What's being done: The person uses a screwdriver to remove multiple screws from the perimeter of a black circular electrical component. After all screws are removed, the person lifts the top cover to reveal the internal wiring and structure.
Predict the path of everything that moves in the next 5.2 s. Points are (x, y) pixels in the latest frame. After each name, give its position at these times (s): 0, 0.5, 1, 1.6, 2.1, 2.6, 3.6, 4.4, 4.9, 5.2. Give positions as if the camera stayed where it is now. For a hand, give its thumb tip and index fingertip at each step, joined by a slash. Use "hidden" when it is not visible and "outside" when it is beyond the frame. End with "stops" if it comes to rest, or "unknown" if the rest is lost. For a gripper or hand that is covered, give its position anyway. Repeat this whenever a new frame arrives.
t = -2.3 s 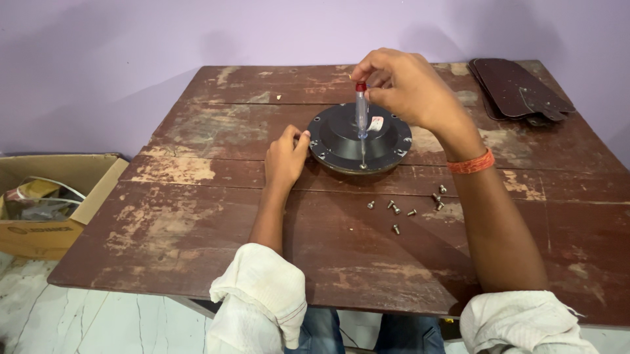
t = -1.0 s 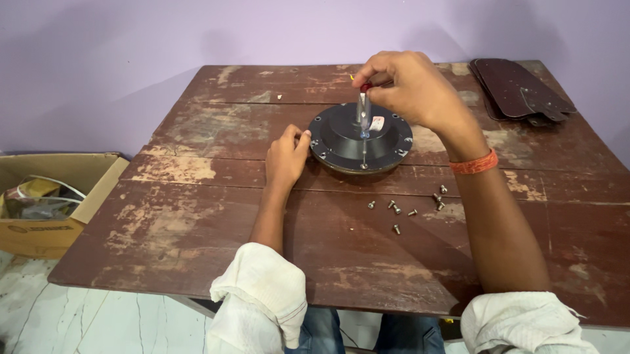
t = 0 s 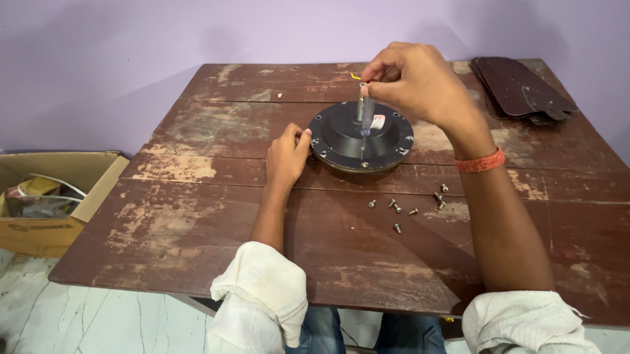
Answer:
right hand: (367, 90)/(368, 81) (367, 93)/(368, 83) (368, 93)/(369, 84) (370, 92)/(371, 83) (372, 92)/(374, 85) (370, 94)/(369, 86) (357, 91)/(360, 91) (362, 91)/(363, 81) (368, 90)/(359, 81) (366, 90)/(367, 82)

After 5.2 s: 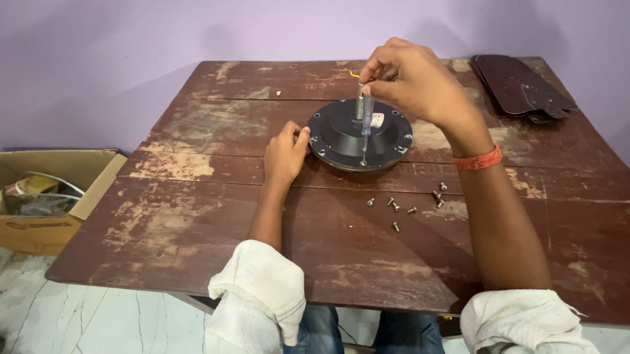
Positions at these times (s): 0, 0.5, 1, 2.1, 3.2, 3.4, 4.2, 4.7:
right hand: (365, 88)/(366, 79) (359, 89)/(363, 82) (360, 88)/(361, 79) (356, 94)/(360, 80) (373, 89)/(353, 67) (370, 88)/(354, 79) (377, 93)/(343, 82) (373, 96)/(351, 86)

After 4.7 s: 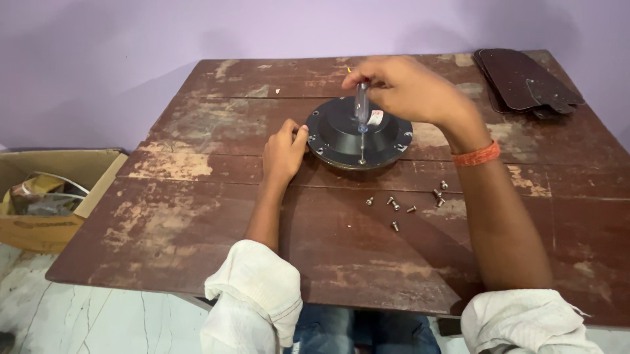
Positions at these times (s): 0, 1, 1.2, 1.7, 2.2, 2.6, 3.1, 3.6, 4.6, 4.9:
right hand: (372, 93)/(350, 84) (360, 85)/(353, 70) (354, 89)/(358, 77) (354, 83)/(363, 76) (365, 80)/(363, 70) (370, 82)/(363, 70) (361, 79)/(361, 71) (356, 88)/(360, 74) (358, 82)/(361, 72) (360, 84)/(355, 76)

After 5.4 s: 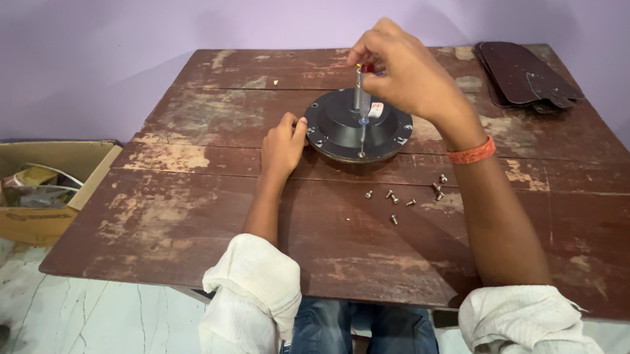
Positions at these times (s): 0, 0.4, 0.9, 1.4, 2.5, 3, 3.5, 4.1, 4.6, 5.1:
right hand: (362, 80)/(352, 62) (362, 75)/(354, 66) (355, 77)/(357, 65) (357, 79)/(354, 60) (363, 73)/(354, 58) (359, 78)/(355, 63) (364, 72)/(364, 59) (364, 70)/(364, 64) stops

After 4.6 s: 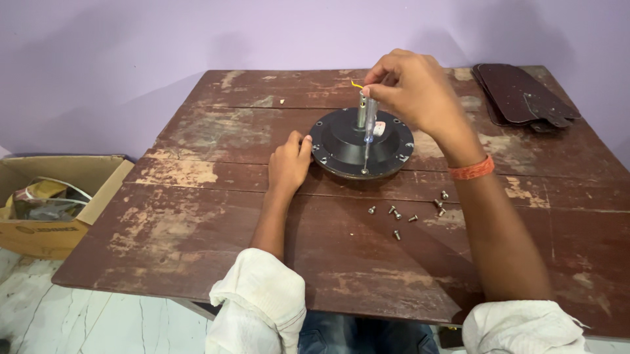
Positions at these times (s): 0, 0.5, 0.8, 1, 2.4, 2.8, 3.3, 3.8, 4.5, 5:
right hand: (366, 91)/(370, 85) (365, 95)/(366, 88) (371, 94)/(367, 87) (368, 95)/(364, 83) (370, 100)/(368, 83) (363, 100)/(367, 92) (359, 100)/(361, 89) (358, 106)/(358, 91) (369, 95)/(363, 96) (356, 110)/(361, 94)

